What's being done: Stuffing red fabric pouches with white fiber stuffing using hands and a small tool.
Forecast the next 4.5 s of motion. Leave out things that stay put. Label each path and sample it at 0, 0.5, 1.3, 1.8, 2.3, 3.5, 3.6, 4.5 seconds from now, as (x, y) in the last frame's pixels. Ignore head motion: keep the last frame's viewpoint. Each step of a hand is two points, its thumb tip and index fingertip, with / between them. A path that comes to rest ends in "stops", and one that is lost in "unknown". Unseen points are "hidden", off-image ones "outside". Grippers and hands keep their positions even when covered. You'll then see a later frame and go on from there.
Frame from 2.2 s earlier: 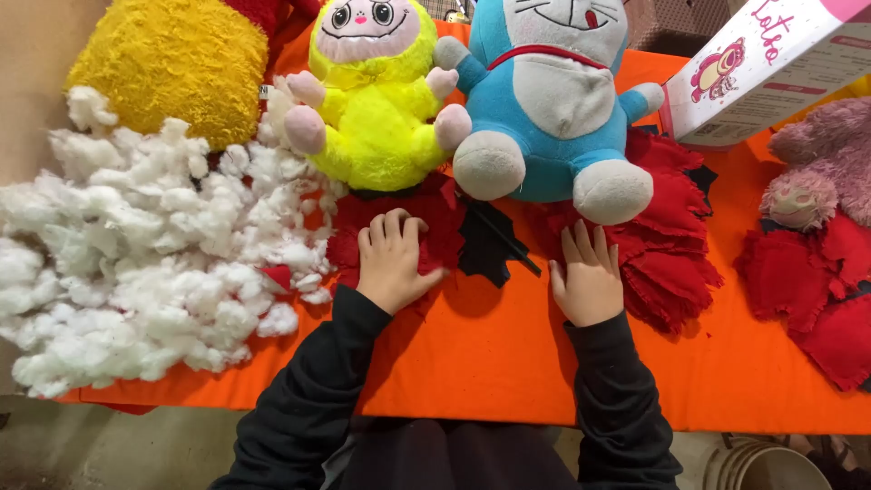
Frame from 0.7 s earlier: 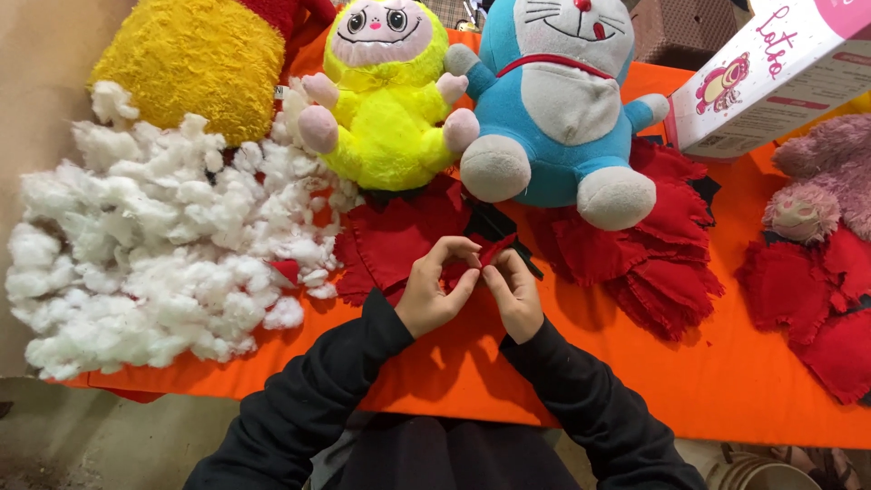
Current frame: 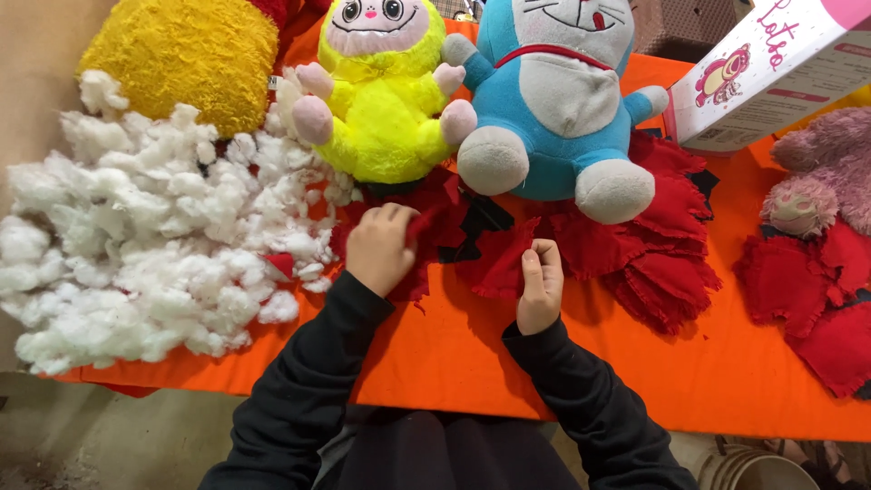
red fabric pouch: (501, 265) (501, 261) (485, 271) (492, 264) (502, 251) (481, 282) stops
red fabric pouch: (408, 234) (406, 227) (389, 235) stops
small tuft of white stuffing: hidden hidden hidden (166, 199) (160, 173) (473, 250) (473, 249) (489, 251)
clump of white stuffing: hidden hidden hidden (158, 193) (151, 159) (455, 239) (456, 235) (451, 251)
left hand: (409, 239)/(415, 217) (390, 186)/(395, 176) (305, 206)/(263, 173) (219, 215)/(186, 179) (167, 194)/(136, 171) (467, 222)/(462, 194) (496, 258)/(472, 193) (458, 266)/(465, 248)
right hand: (532, 253)/(525, 259) (533, 251)/(526, 256) (501, 260)/(505, 271) (498, 262)/(502, 272) (494, 270)/(485, 269) (477, 278)/(483, 254) (479, 274)/(484, 254) (526, 254)/(528, 243)

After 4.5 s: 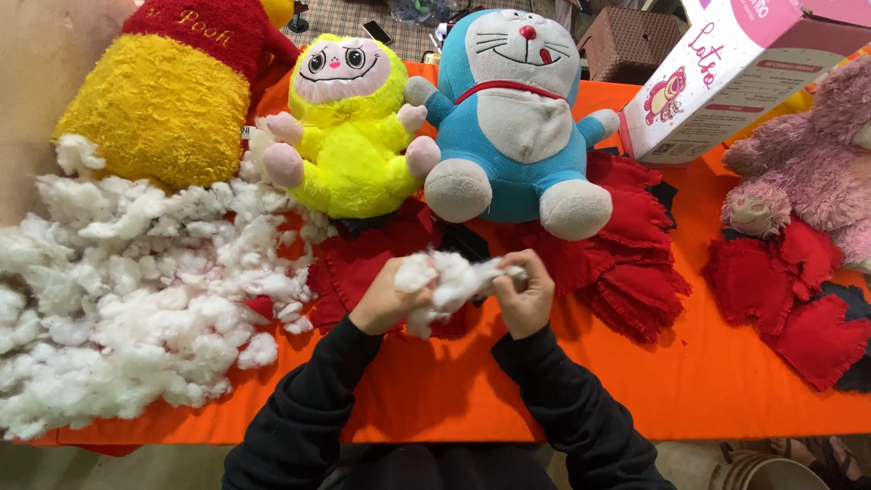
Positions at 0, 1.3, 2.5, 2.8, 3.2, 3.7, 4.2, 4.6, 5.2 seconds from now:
small tuft of white stuffing: (463, 279) (462, 277) (472, 290) (473, 292) (475, 289) (502, 276) (466, 269) (455, 294) (475, 302)
clump of white stuffing: (425, 283) (393, 259) (393, 259) (393, 259) (393, 259) (383, 247) (380, 265) stops
left hand: (434, 296)/(439, 278) (452, 291)/(450, 266) (464, 302)/(469, 271) (465, 306)/(477, 276) (447, 315)/(464, 296) (394, 260)/(399, 240) (478, 305)/(465, 275) (462, 293)/(460, 276) (458, 298)/(462, 293)
right hand: (499, 279)/(499, 269) (468, 289)/(495, 258) (483, 287)/(479, 279) (479, 292)/(471, 271) (500, 275)/(493, 272) (514, 286)/(504, 256) (474, 290)/(494, 260) (471, 292)/(479, 274) (482, 279)/(495, 282)

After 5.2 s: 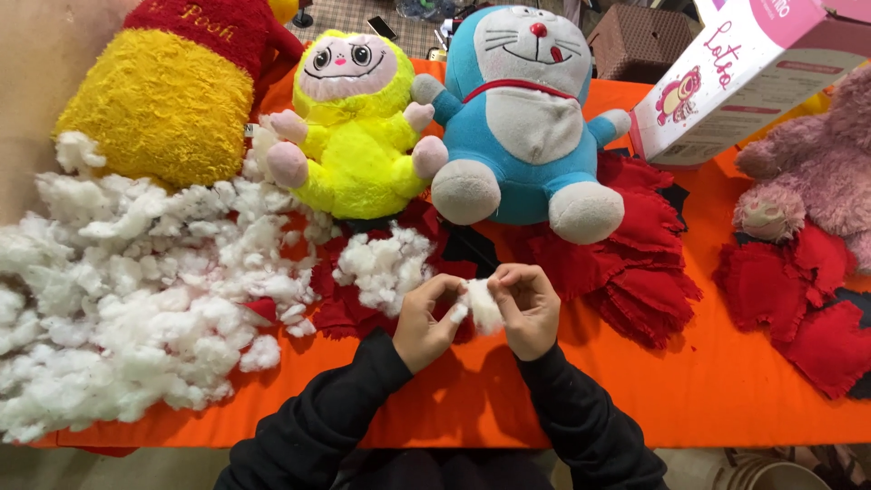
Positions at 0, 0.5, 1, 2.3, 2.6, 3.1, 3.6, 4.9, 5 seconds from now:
small tuft of white stuffing: (480, 305) (495, 295) (456, 306) (458, 306) (450, 297) (450, 298) (436, 294) (456, 301) (458, 304)
left hand: (463, 301)/(467, 296) (477, 309)/(478, 309) (480, 291)/(472, 289) (470, 304)/(459, 295) (461, 291)/(459, 277) (463, 297)/(465, 280) (471, 284)/(458, 272) (459, 303)/(458, 280) (460, 298)/(463, 289)
right hand: (487, 281)/(501, 285) (515, 262)/(526, 270) (482, 286)/(492, 292) (539, 259)/(543, 261) (474, 298)/(476, 284) (516, 267)/(515, 257) (481, 295)/(498, 280) (477, 297)/(475, 283) (489, 294)/(482, 286)

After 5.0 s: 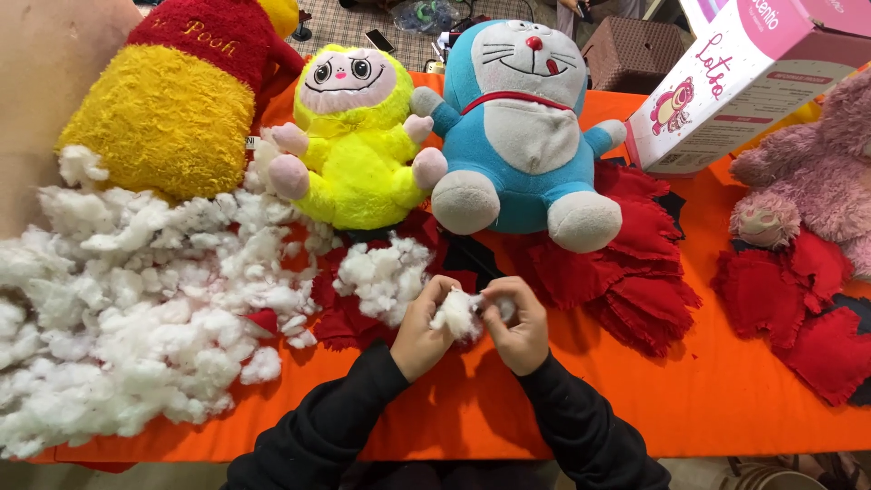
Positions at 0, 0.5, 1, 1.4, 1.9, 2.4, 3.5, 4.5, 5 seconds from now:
small tuft of white stuffing: (459, 313) (453, 299) (477, 307) (477, 312) (472, 308) (480, 306) (473, 293) (475, 300) (481, 283)
left hand: (461, 307)/(463, 298) (456, 310)/(449, 265) (468, 318)/(466, 301) (468, 306)/(474, 311) (472, 309)/(473, 304) (476, 312)/(479, 314) (470, 314)/(464, 271) (475, 312)/(466, 284) (467, 303)/(451, 290)
right hand: (489, 303)/(483, 295) (516, 291)/(525, 268) (486, 303)/(480, 294) (516, 287)/(513, 283) (485, 301)/(481, 292) (500, 292)/(497, 288) (494, 329)/(482, 290) (472, 307)/(482, 301) (499, 281)/(515, 278)

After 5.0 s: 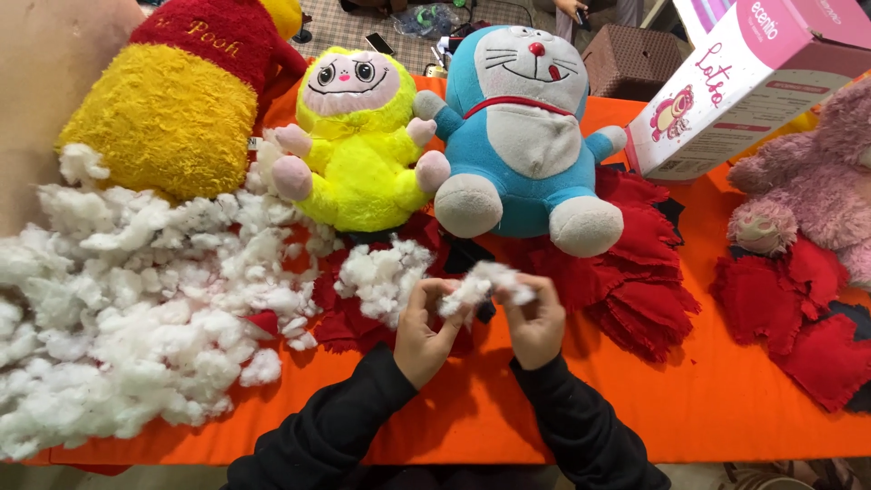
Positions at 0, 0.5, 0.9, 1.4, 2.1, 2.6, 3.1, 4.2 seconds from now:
small tuft of white stuffing: (483, 287) (484, 293) (498, 282) (485, 286) (458, 299) (448, 295) (432, 289) (468, 302)
dark pencil: hidden hidden hidden hidden hidden (485, 267) (493, 269) (526, 260)
left hand: (469, 307)/(453, 293) (465, 312)/(473, 297) (456, 314)/(463, 304) (461, 301)/(462, 289) (469, 313)/(467, 276) (443, 300)/(448, 293) (450, 290)/(429, 283) (464, 301)/(470, 300)
right hand: (501, 285)/(517, 282) (489, 300)/(492, 303) (535, 281)/(545, 276) (509, 291)/(524, 279) (476, 307)/(451, 280) (491, 300)/(493, 269) (509, 285)/(502, 272) (495, 280)/(496, 271)

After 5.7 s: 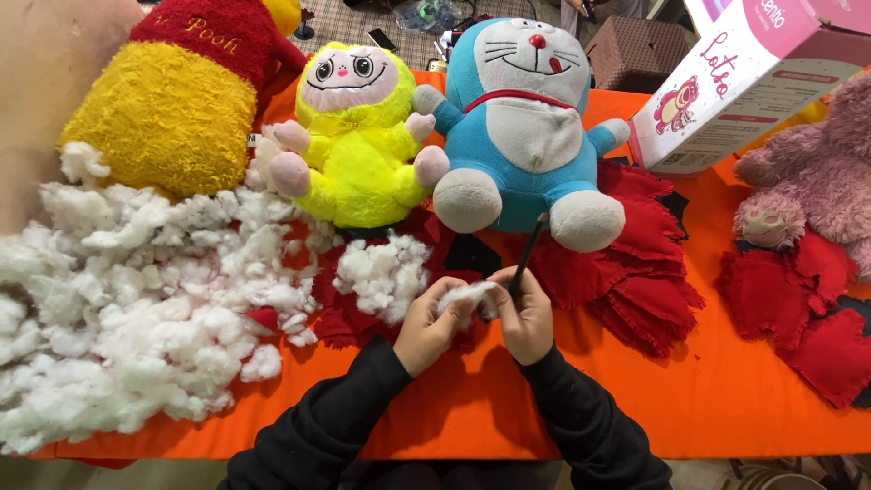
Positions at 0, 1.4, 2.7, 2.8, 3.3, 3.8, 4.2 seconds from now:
small tuft of white stuffing: (468, 299) (464, 297) (472, 286) (474, 285) (490, 274) (547, 259) (493, 287)
dark pencil: (525, 257) (489, 280) (499, 281) (504, 276) (566, 254) (602, 246) (522, 278)
left hand: (466, 295)/(474, 299) (460, 296)/(464, 289) (459, 290)/(467, 277) (469, 304)/(478, 277) (462, 294)/(462, 269) (482, 314)/(487, 305) (478, 312)/(465, 271)
right hand: (490, 284)/(487, 282) (455, 313)/(469, 289) (474, 295)/(482, 286) (485, 293)/(487, 284) (522, 280)/(528, 264) (539, 267)/(545, 260) (483, 305)/(505, 283)

